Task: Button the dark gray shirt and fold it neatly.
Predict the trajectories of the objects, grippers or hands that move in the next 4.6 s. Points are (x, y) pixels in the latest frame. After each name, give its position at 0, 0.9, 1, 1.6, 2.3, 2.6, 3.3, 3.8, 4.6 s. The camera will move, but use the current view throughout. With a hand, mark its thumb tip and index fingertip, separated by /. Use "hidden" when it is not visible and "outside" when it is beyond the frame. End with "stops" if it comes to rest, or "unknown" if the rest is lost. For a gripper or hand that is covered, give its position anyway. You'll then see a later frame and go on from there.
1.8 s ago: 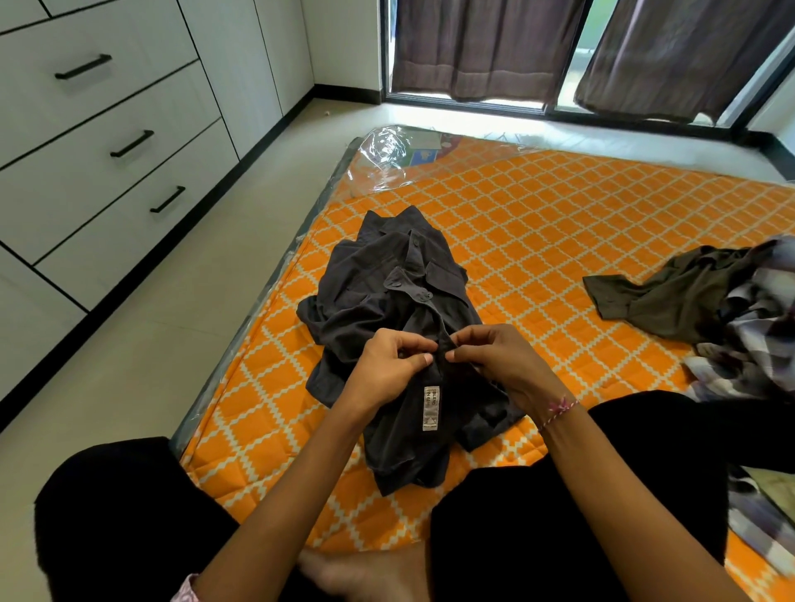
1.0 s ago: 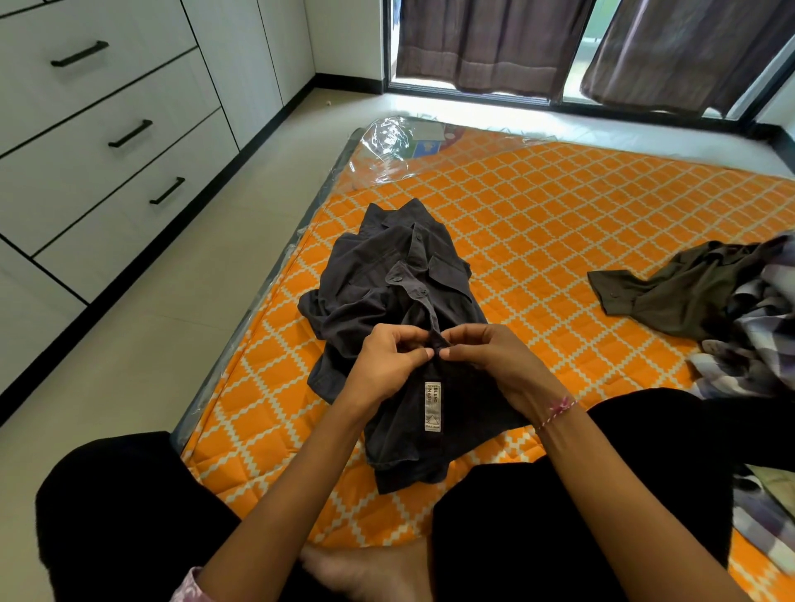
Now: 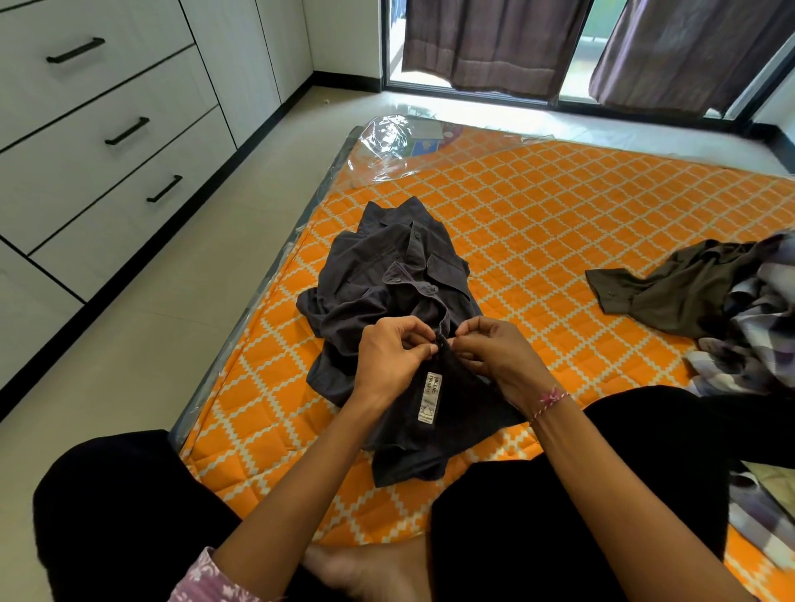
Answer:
dark gray shirt: (401, 313) (402, 315) (402, 314) (402, 316) (404, 315) (403, 316) (406, 319) (403, 319) (408, 338)
left hand: (432, 346)/(434, 339) (430, 341)/(426, 336) (428, 339)/(423, 335) (430, 336)/(425, 343) (421, 333)/(427, 345) (428, 343)/(426, 342) (418, 332)/(421, 337) (429, 355)/(429, 361) (357, 240)/(344, 242)
right hand: (447, 344)/(455, 337) (438, 344)/(447, 342) (439, 342)/(450, 339) (430, 352)/(442, 359) (433, 336)/(435, 348) (434, 332)/(444, 345) (434, 323)/(434, 337) (426, 314)/(443, 326) (449, 237)/(456, 238)

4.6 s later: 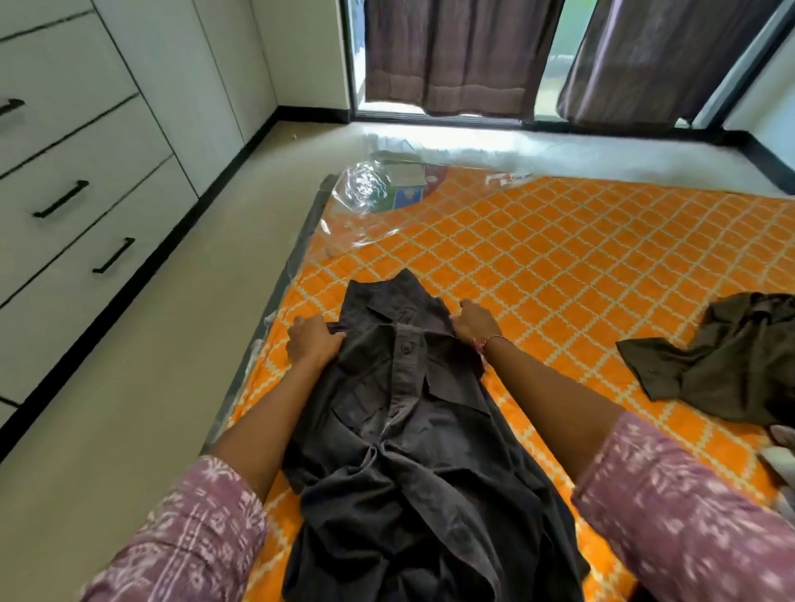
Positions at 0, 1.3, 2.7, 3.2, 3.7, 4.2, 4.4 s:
dark gray shirt: (416, 453) (486, 266) (471, 257) (456, 261) outside (463, 261) (463, 272)
left hand: (341, 331)/(325, 332) outside outside/(261, 44) (328, 64)/(365, 72) outside (333, 339)/(314, 298) (328, 367)/(288, 366)
right hand: (452, 318)/(460, 315) outside outside (580, 68)/(568, 81) outside (612, 356)/(599, 337) (618, 379)/(646, 360)

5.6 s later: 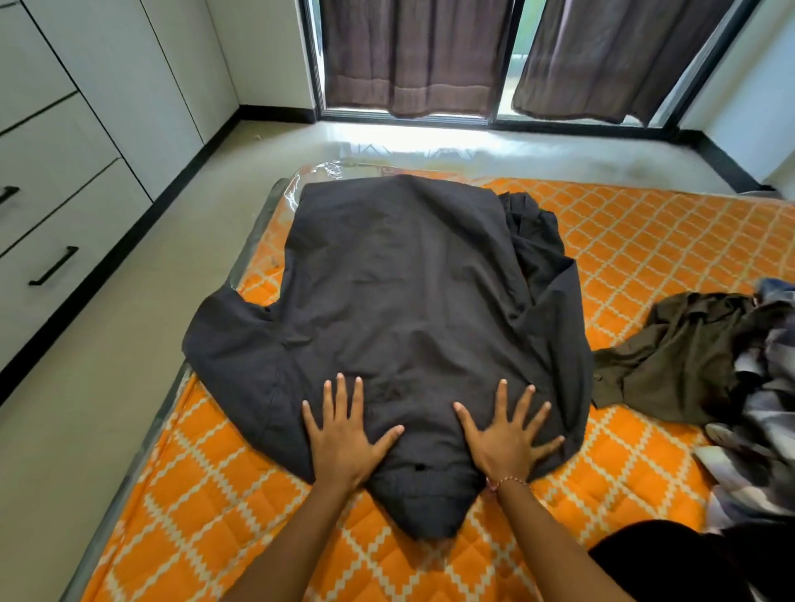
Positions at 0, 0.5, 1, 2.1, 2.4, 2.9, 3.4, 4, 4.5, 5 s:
dark gray shirt: (404, 323) (405, 361) (399, 350) (428, 365) (438, 373) (451, 383) (413, 401) (426, 409) (421, 398) (416, 400)
left hand: (400, 420)/(362, 398) (312, 421)/(288, 401) (187, 375)/(193, 370) (326, 432)/(342, 396) (299, 448)/(283, 405) (329, 514)/(315, 453) (231, 543)/(228, 494) outside/(295, 539) (359, 540)/(326, 469) (291, 384)/(286, 367)
right hand: (460, 405)/(506, 383) (376, 403)/(402, 373) (230, 468)/(247, 397) (400, 323)/(387, 322) (569, 350)/(542, 330) (512, 364)/(490, 361) (428, 442)/(425, 441) (517, 462)/(543, 454) (374, 493)/(411, 431) (309, 340)/(328, 321)

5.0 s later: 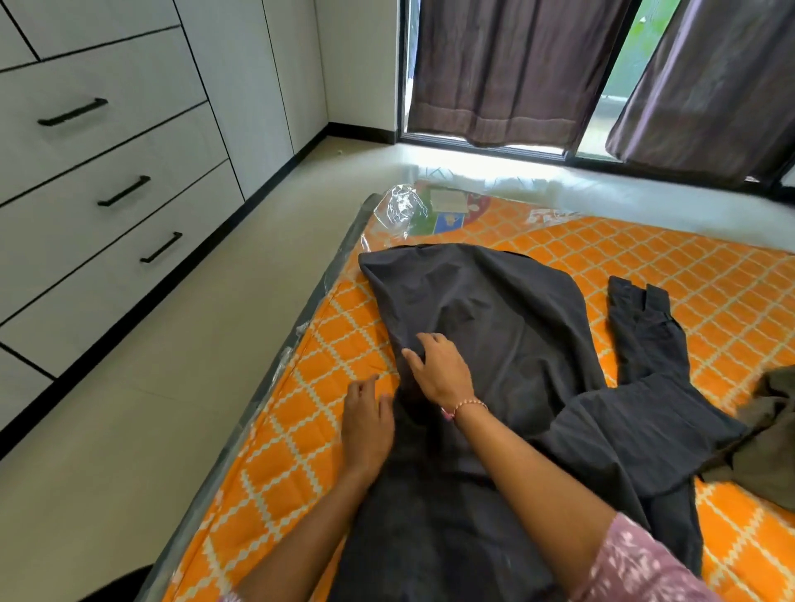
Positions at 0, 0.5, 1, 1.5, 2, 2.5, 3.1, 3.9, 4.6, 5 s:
dark gray shirt: (503, 428) (488, 375) (491, 371) (485, 372) (486, 383) (495, 399) (508, 425) (504, 458) (511, 455) (527, 450)
left hand: (382, 389)/(376, 372) (369, 288)/(378, 293) (412, 241)/(416, 270) (416, 253)/(417, 253) (417, 314)/(412, 324) (386, 360)/(393, 388) (409, 464)/(392, 472) (443, 524)/(417, 471) (538, 541)/(508, 465) (563, 550)/(543, 475)
right hand: (404, 350)/(420, 334) (391, 262)/(384, 258) (468, 288)/(460, 281) (454, 268)/(457, 257) (436, 295)/(449, 293) (450, 400)/(483, 413) (521, 447)/(546, 473) (498, 506)/(502, 484) outside/(750, 441) outside/(770, 429)

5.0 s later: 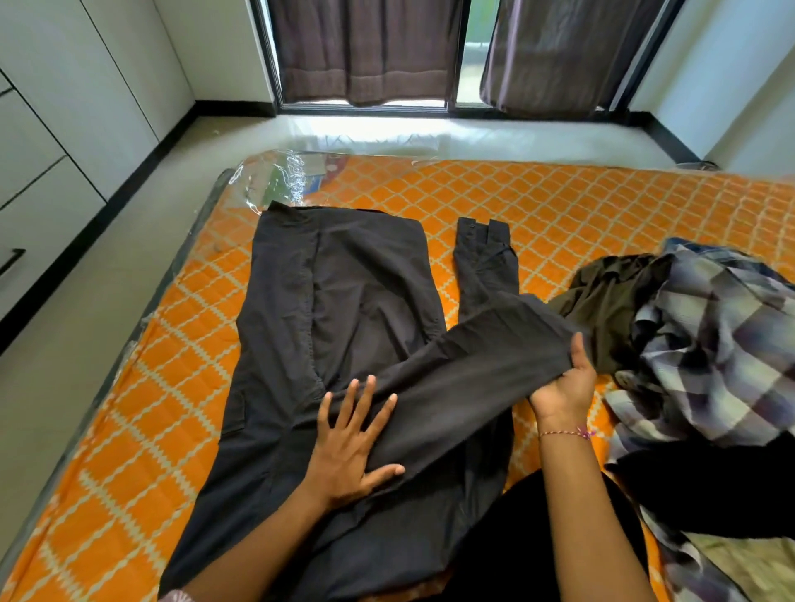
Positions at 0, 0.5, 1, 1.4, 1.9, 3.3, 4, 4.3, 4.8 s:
dark gray shirt: (354, 379) (344, 374) (340, 349) (342, 368) (339, 383) (310, 403) (293, 417) (291, 414) (311, 389)
left hand: (402, 454)/(388, 398) (378, 352)/(377, 328) (298, 299)/(317, 301) (301, 320)/(314, 322) (308, 415)/(307, 401) (105, 396)/(154, 393) (266, 407)/(252, 378) (249, 434)/(232, 421) (349, 324)/(337, 296)
right hand: (569, 326)/(537, 310) (429, 226)/(464, 221) (279, 258)/(315, 239) (337, 259)/(350, 246) (322, 428)/(320, 397) (340, 479)/(335, 419) (284, 558)/(300, 483) (299, 554)/(299, 529) (364, 298)/(363, 305)

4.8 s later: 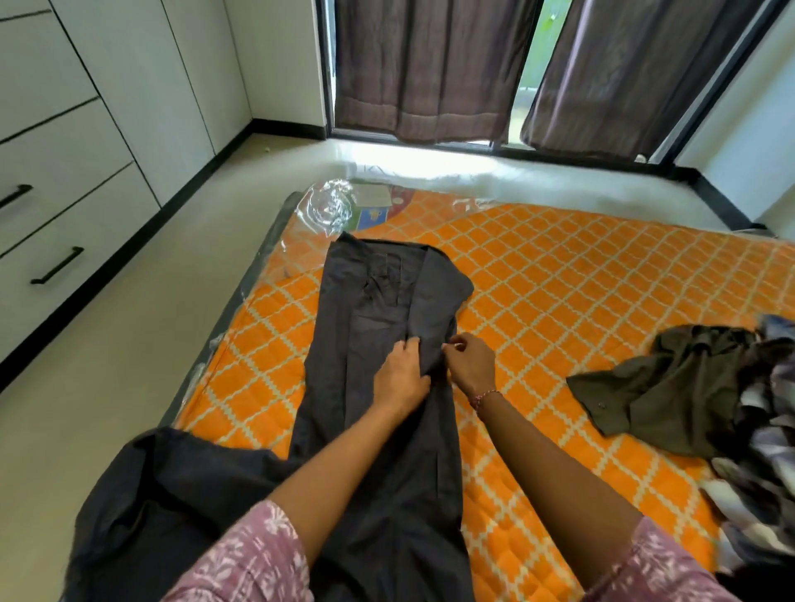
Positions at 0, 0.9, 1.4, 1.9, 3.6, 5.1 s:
dark gray shirt: (383, 441) (384, 391) (392, 414) (375, 430) (363, 457) (379, 401)
left hand: (428, 375)/(416, 342) (396, 329)/(399, 328) (383, 310)/(381, 320) (359, 436)/(338, 445) outside (364, 325)/(368, 336)
right hand: (444, 348)/(442, 354) (377, 259)/(390, 243) (408, 292)/(421, 270) (370, 403)/(399, 366) (224, 440)/(230, 461) (411, 286)/(401, 293)

